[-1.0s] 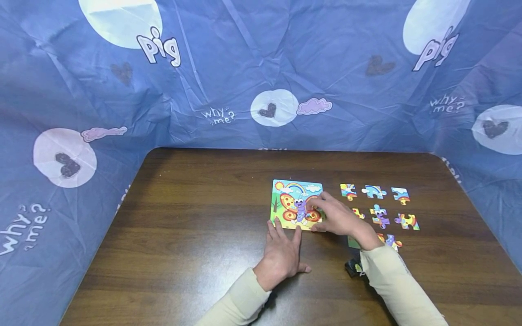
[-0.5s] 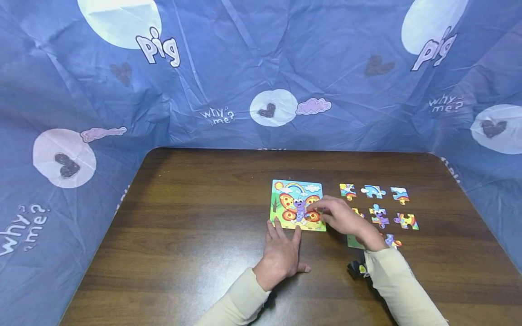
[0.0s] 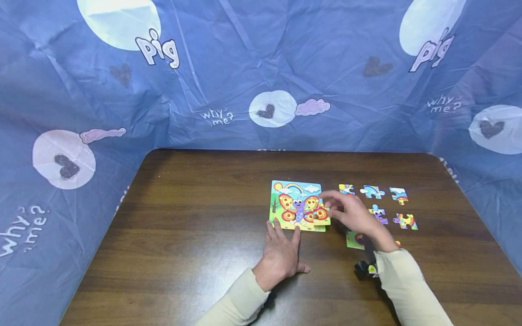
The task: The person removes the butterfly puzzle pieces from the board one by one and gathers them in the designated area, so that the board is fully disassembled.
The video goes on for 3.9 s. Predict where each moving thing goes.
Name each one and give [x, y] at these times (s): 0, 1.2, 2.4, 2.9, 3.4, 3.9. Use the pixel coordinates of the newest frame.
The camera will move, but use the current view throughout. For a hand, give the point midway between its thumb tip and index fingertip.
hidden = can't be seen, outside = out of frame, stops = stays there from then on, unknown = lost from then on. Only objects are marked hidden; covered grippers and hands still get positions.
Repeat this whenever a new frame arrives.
butterfly wing corner puzzle piece: [321, 216] [390, 224] [415, 243] [414, 245] [414, 243] hidden
right hand: [318, 203] [385, 214] [406, 233] [404, 237] [405, 241] unknown

